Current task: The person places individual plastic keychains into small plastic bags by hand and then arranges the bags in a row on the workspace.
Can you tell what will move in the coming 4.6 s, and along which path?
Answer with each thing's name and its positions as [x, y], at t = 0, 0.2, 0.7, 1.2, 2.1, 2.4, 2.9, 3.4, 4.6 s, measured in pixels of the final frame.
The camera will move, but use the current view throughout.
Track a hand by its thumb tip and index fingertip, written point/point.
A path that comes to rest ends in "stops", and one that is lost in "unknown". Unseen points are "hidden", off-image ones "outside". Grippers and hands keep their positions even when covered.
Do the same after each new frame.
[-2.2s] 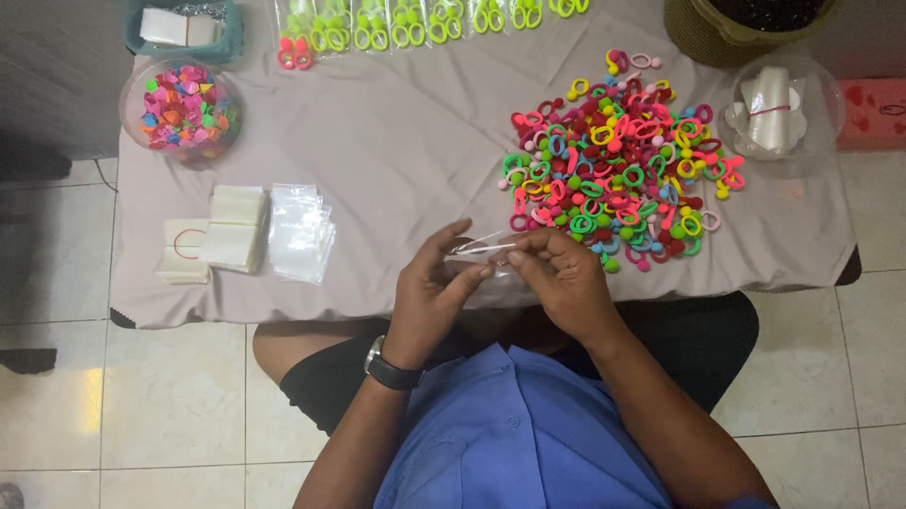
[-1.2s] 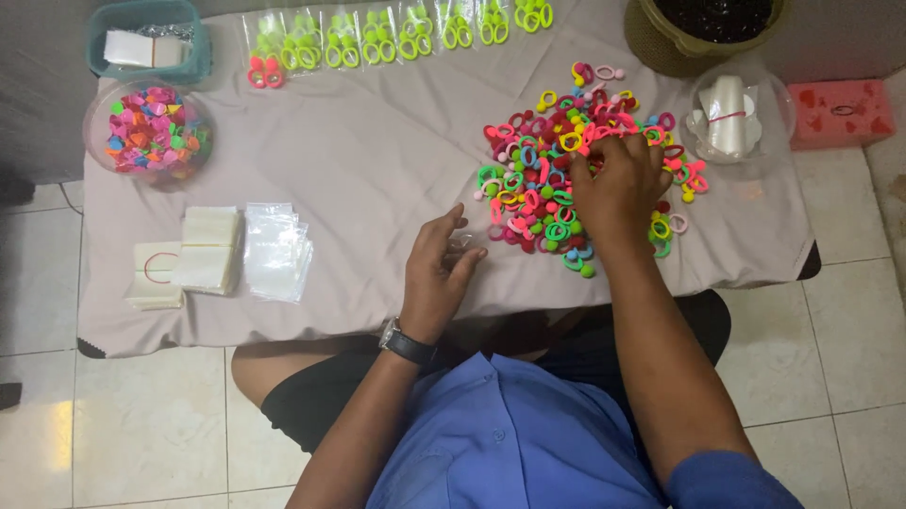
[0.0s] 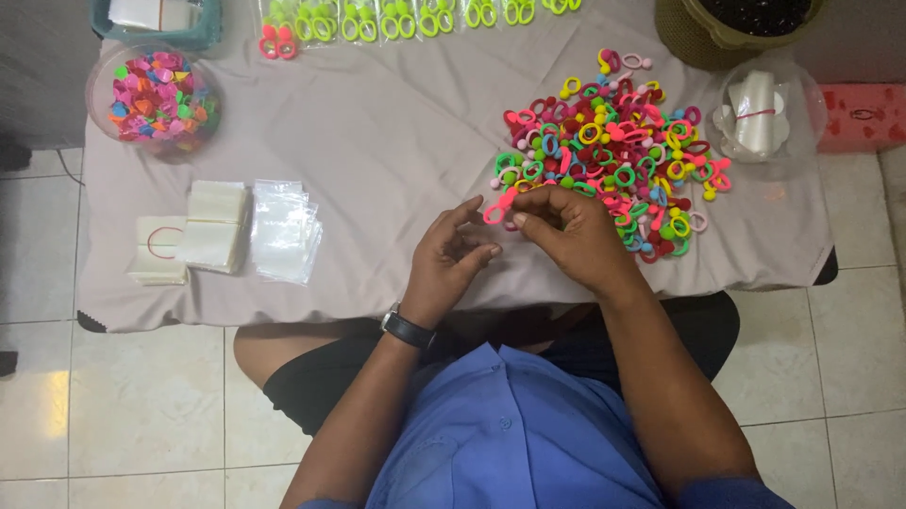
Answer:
small clear plastic bag: [481, 235] [484, 235] [488, 236] [482, 241] [467, 218] [470, 217] [477, 223] [482, 223] [478, 239]
pink ring keychain: [500, 208] [509, 212] [496, 213] [479, 231] [466, 218] [469, 217] [474, 221] [474, 221] [472, 233]
pink ring keychain: hidden hidden hidden hidden [630, 130] [588, 158] [509, 199] [490, 218] [483, 245]
left hand: [497, 246]/[477, 195] [500, 250]/[481, 199] [492, 239]/[484, 206] [491, 243]/[489, 220] [477, 229]/[478, 212] [478, 229]/[478, 208] [479, 231]/[484, 214] [475, 228]/[480, 211] [483, 244]/[483, 209]
right hand: [515, 218]/[509, 199] [513, 216]/[511, 197] [509, 219]/[505, 197] [498, 235]/[491, 219] [628, 135]/[634, 125] [589, 160]/[592, 137] [510, 202]/[518, 182] [497, 229]/[498, 211] [487, 239]/[482, 223]

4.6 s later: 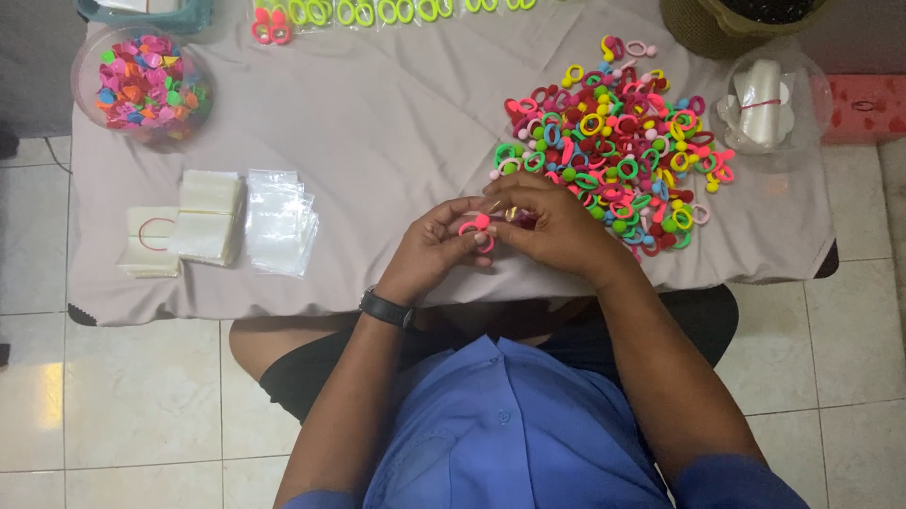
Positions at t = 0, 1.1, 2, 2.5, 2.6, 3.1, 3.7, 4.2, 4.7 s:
small clear plastic bag: [480, 230] [311, 40] [309, 8] stops
pink ring keychain: [474, 225] [304, 38] [300, 16] stops
pink ring keychain: [486, 238] [321, 43] [317, 12] stops
small clear plastic bag: hidden hidden hidden hidden hidden hidden [269, 200] [269, 212] [369, 261]
left hand: [485, 236]/[485, 200] [305, 43]/[284, 17] [380, 74]/[346, 30] [349, 53]/outside [331, 32]/outside [321, 20]/outside [335, 220]/[317, 192] [282, 241]/[274, 232] [339, 227]/[328, 224]
right hand: [490, 231]/[485, 215] [496, 257]/[485, 250] [498, 249]/[484, 240] [499, 250]/[485, 241] [498, 252]/[485, 241] [496, 248]/[485, 238] [500, 253]/[488, 241] [548, 331]/[520, 317] [431, 299]/[436, 273]

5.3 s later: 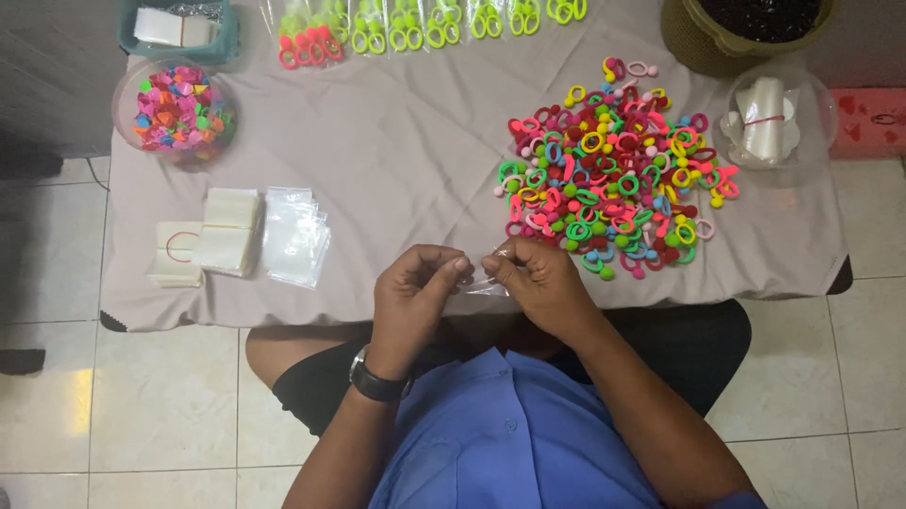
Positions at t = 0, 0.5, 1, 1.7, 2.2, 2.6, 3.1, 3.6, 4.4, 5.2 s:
small clear plastic bag: [480, 280] [482, 271] [490, 274] [513, 253] [456, 200] [460, 219] [457, 223] [462, 229] [469, 231] [475, 239]
pink ring keychain: [725, 180] [725, 180] [725, 180] [725, 180] [725, 176] [703, 177] [518, 133] [518, 133] [568, 173] [499, 201]
left hand: [463, 261]/[460, 254] [487, 254]/[481, 259] [494, 279]/[486, 257] [513, 268]/[513, 220] [469, 217]/[451, 177] [467, 209]/[469, 203] [454, 213]/[453, 204] [454, 209]/[461, 206] [465, 214]/[471, 211] [471, 220]/[478, 215]
right hand: [484, 258]/[488, 275] [504, 250]/[510, 219] [499, 268]/[503, 268] [523, 250]/[506, 247] [718, 178]/[737, 176] [703, 185]/[712, 178] [525, 143]/[521, 125] [534, 133]/[524, 120] [592, 168]/[570, 150] [517, 209]/[519, 187]

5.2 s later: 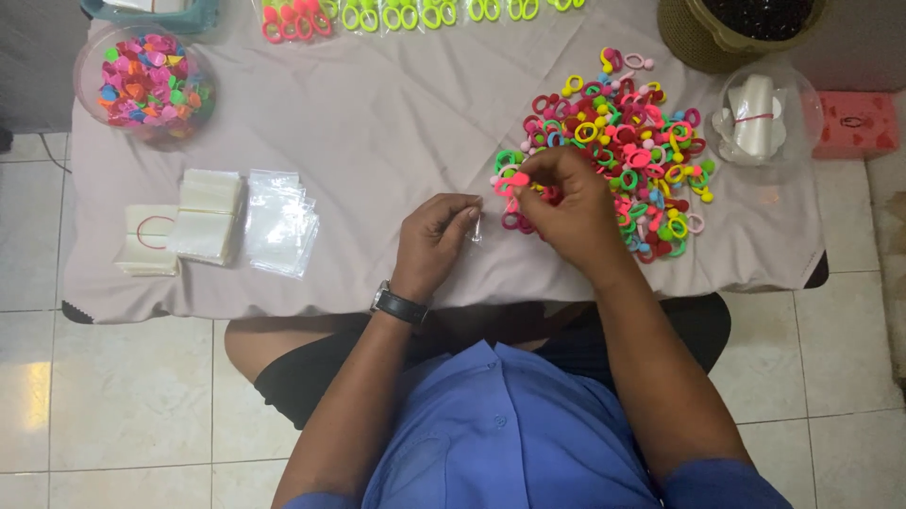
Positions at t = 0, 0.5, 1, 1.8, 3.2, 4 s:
small clear plastic bag: [478, 223] [484, 221] [485, 222] [471, 210] [468, 202] [482, 191]
pink ring keychain: [512, 182] [493, 205] [486, 212] [464, 209] [464, 202] [476, 192]
pink ring keychain: hidden hidden hidden hidden [544, 175] [504, 185]
left hand: [474, 204]/[481, 199] [480, 210]/[482, 198] [483, 218]/[479, 192] [484, 222]/[479, 193] [477, 211]/[477, 187] [480, 196]/[487, 174]
right hand: [521, 194]/[525, 171] [505, 215]/[497, 192] [493, 223]/[484, 198] [479, 215]/[476, 196] [530, 186]/[529, 154] [513, 172]/[501, 159]

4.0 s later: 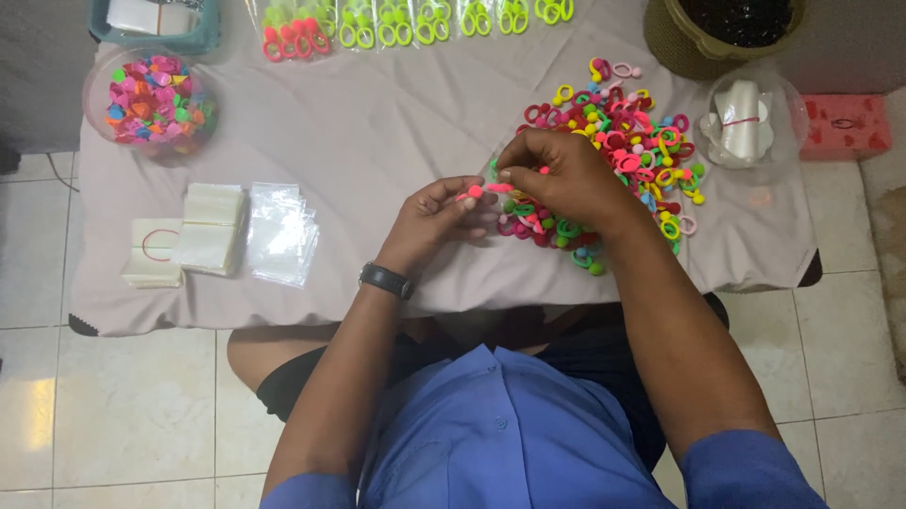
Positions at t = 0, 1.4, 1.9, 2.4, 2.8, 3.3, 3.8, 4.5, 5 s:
small clear plastic bag: [477, 195] [477, 205] [476, 210] [465, 194] [386, 113] [353, 20] [347, 22] [357, 23] [357, 23]
pink ring keychain: [470, 194] [467, 200] [466, 210] [454, 201] [377, 118] [343, 26] [338, 29] [349, 32] [349, 32]
pink ring keychain: [498, 188] [482, 215] [481, 219] [474, 202] [393, 114] [360, 29] [354, 28] [365, 28] [365, 28]
left hand: [475, 199]/[482, 179] [481, 212]/[480, 175] [482, 217]/[476, 173] [478, 210]/[472, 177] [390, 119]/[377, 101] [348, 35]/[333, 7] [386, 90]/[367, 59] [362, 76]/[319, 29] [391, 103]/[370, 57]
right hand: [506, 175]/[495, 163] [491, 201]/[475, 155] [482, 205]/[466, 165] [496, 185]/[485, 154] [484, 270]/[471, 259] [482, 264]/[471, 249] [478, 260]/[469, 246] stops

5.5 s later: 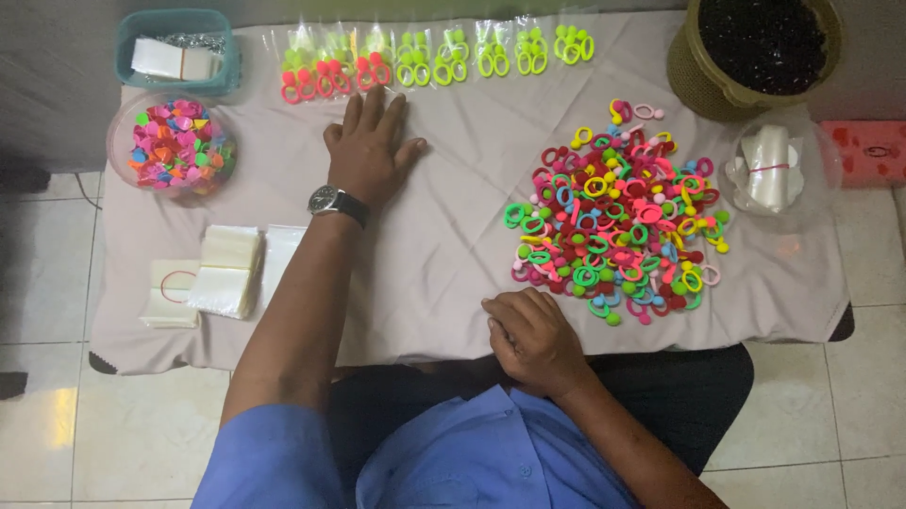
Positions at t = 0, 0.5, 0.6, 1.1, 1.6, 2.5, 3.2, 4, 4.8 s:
small clear plastic bag: hidden hidden [290, 262] [276, 301] [426, 313] [492, 337] [494, 339] [498, 329] [521, 312]
left hand: [420, 144]/[402, 100] [357, 248]/[346, 225] [318, 282]/[302, 264] [255, 294]/[252, 288] [400, 296]/[387, 279] [484, 309]/[489, 310] [498, 325]/[486, 327] [498, 340]/[499, 299] [515, 330]/[522, 285]
right hand: [496, 319]/[487, 306] [488, 322]/[479, 313] [488, 324]/[477, 315] [492, 329]/[483, 318] [477, 326]/[470, 301] [497, 314]/[497, 333] [503, 330]/[498, 320] [518, 330]/[518, 320] [528, 314]/[509, 302]

